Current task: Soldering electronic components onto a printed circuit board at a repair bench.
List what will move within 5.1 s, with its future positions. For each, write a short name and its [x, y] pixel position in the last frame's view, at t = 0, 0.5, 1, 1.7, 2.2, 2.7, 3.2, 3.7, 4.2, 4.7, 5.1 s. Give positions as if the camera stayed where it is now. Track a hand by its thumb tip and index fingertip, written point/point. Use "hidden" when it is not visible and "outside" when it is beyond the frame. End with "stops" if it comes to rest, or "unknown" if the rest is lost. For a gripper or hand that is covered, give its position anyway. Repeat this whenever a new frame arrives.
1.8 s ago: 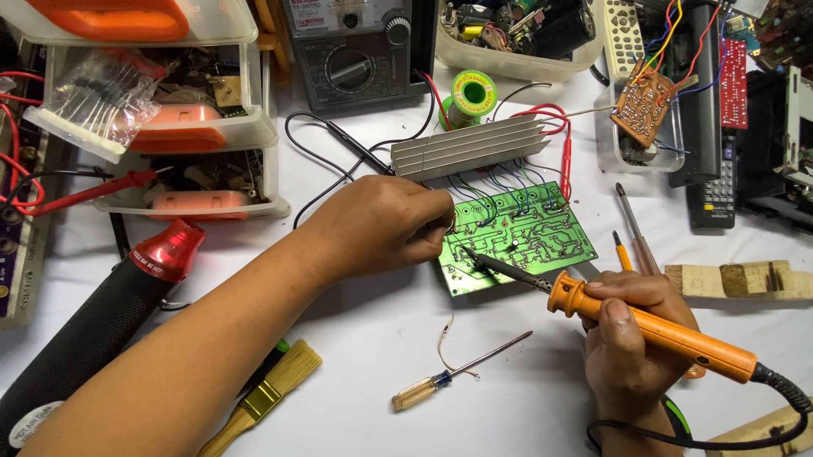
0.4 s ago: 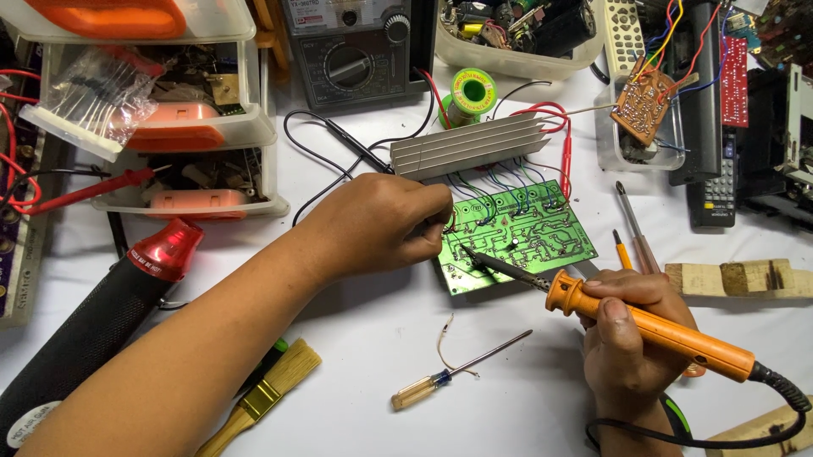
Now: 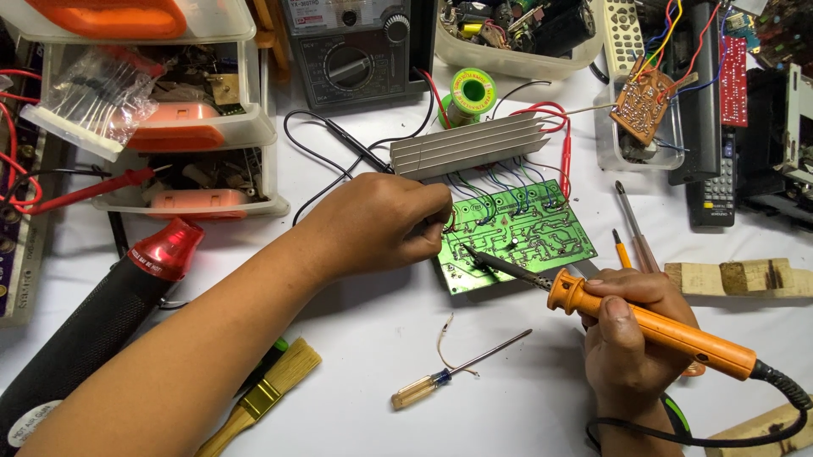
orange soldering iron: [616, 314] [618, 317] [622, 320] [616, 319] [619, 319] [653, 324] [653, 324] [639, 322] stops
left hand: [429, 227]/[435, 221] [427, 228]/[434, 222] [429, 234]/[436, 227] [429, 233]/[436, 227] [430, 234]/[437, 229] [436, 228]/[441, 222] [450, 230]/[449, 229] stops
right hand: [613, 304]/[599, 291] [617, 308]/[602, 295] [621, 310]/[607, 298] [614, 310]/[602, 297] [616, 310]/[603, 298] [652, 314]/[640, 302] [650, 315]/[636, 306] [635, 313]/[625, 303] stops

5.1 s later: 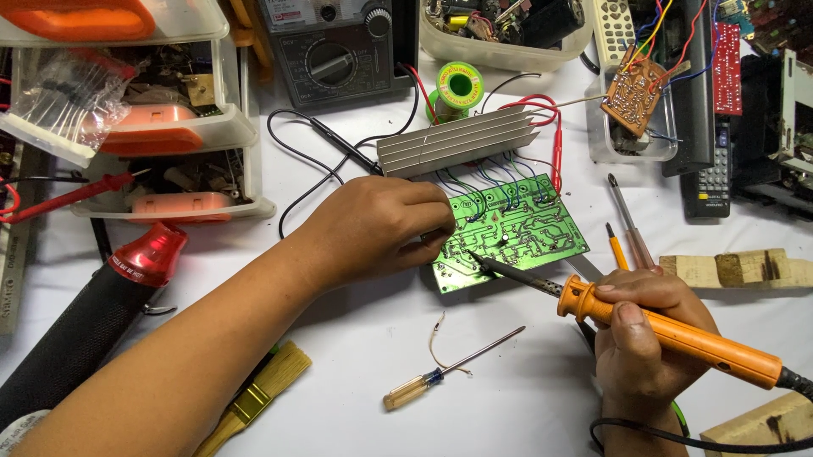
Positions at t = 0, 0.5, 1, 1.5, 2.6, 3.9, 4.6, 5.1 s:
orange soldering iron: [630, 320] [627, 325] [627, 329] [627, 328] [684, 315] [674, 45] [737, 76] [715, 263]
left hand: [439, 228]/[438, 230] [444, 229]/[443, 228] [437, 229]/[439, 223] [434, 227]/[435, 223] [427, 198]/[431, 196] [427, 207]/[429, 203] [426, 205]/[430, 200] [435, 217]/[436, 213]
right hand: [624, 310]/[614, 298] [620, 317]/[609, 299] [620, 319]/[609, 300] [619, 319]/[609, 300] [687, 304]/[672, 283] [667, 11]/[655, 14] [724, 57]/[726, 38] [716, 269]/[724, 228]

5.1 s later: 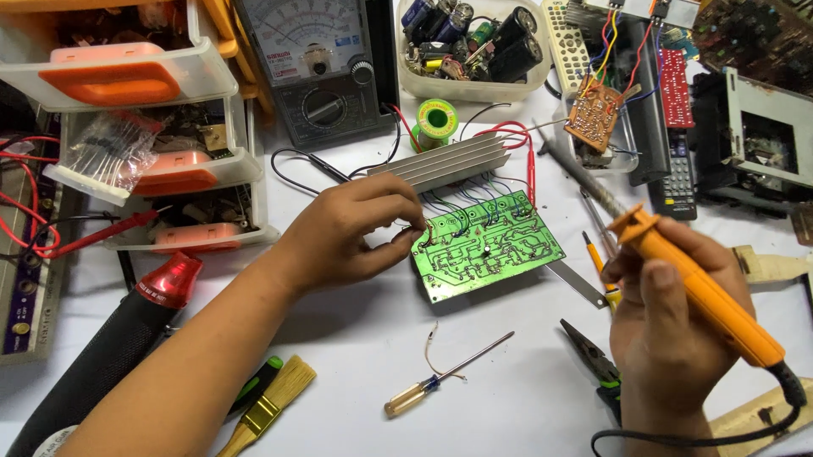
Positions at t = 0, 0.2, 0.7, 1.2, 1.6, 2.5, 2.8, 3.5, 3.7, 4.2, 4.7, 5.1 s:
orange soldering iron: [663, 258] [652, 308] [601, 322] [586, 320] stops
left hand: [418, 233]/[418, 229] [410, 246]/[414, 245] [402, 260]/[407, 258] [402, 262]/[403, 261] [404, 262]/[406, 262] [405, 263]/[405, 265] [406, 263]/[406, 266] [405, 261]/[409, 264] [405, 256]/[404, 256] stops
right hand: [661, 263]/[670, 228] [658, 300]/[638, 272] [599, 313]/[584, 298] [582, 317]/[567, 300] stops

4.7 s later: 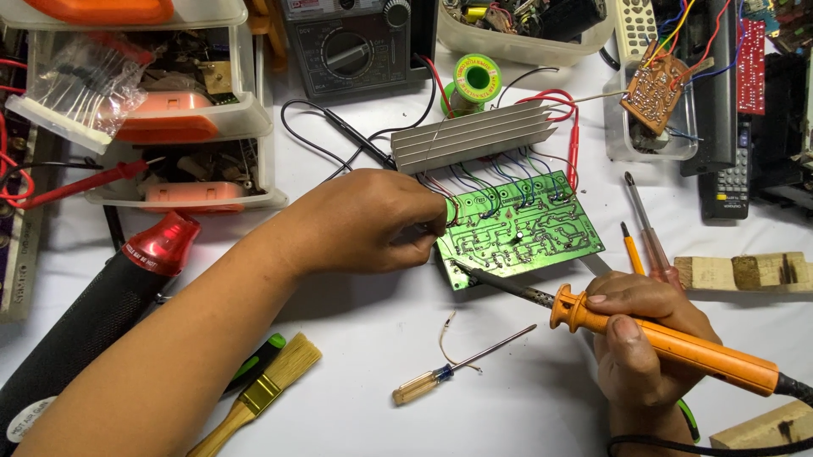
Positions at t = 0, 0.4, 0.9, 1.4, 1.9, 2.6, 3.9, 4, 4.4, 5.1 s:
orange soldering iron: [624, 329] [625, 330] [621, 329] [626, 330] [685, 305] [725, 323] [663, 320] [659, 320] [688, 313] [744, 308]
left hand: [422, 239]/[422, 236] [424, 240]/[425, 235] [422, 236]/[423, 233] [428, 212]/[429, 207] [425, 189]/[432, 185] [412, 228]/[423, 224] [424, 236]/[428, 233] [423, 238]/[429, 235] [418, 206]/[427, 200] [417, 183]/[419, 183]
right hand: [622, 321]/[601, 301] [621, 323]/[602, 302] [621, 323]/[601, 300] [624, 322]/[603, 301] [720, 305]/[686, 292] [759, 322]/[721, 310] [668, 313]/[642, 304] [668, 314]/[642, 305] [712, 308]/[679, 295] [781, 307]/[746, 282]

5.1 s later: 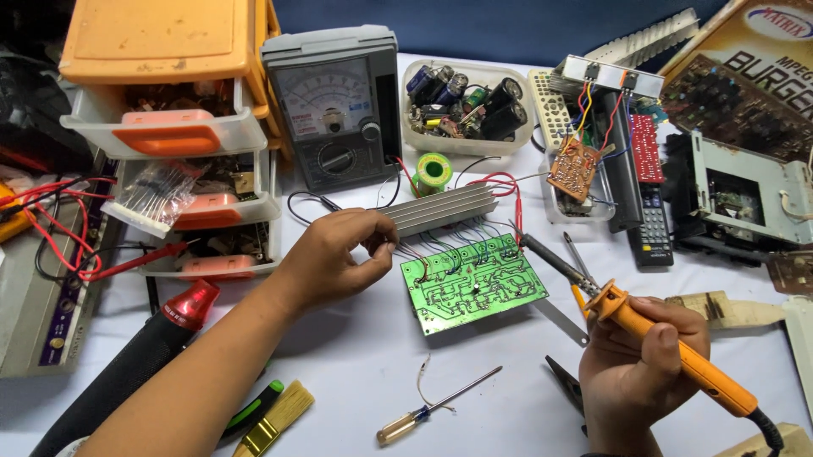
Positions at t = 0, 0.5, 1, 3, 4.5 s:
orange soldering iron: [642, 330] [666, 301] [667, 304] hidden [749, 391]
green circuit board with wired heatsink: [473, 283] [473, 283] [473, 283] [466, 280] [484, 295]
left hand: [387, 248]/[389, 247] [396, 247]/[396, 244] [396, 247]/[394, 244] [439, 227]/[434, 196] [462, 232]/[485, 198]
right hand: [661, 326]/[643, 311] [699, 307]/[673, 286] [717, 318]/[677, 291] unknown

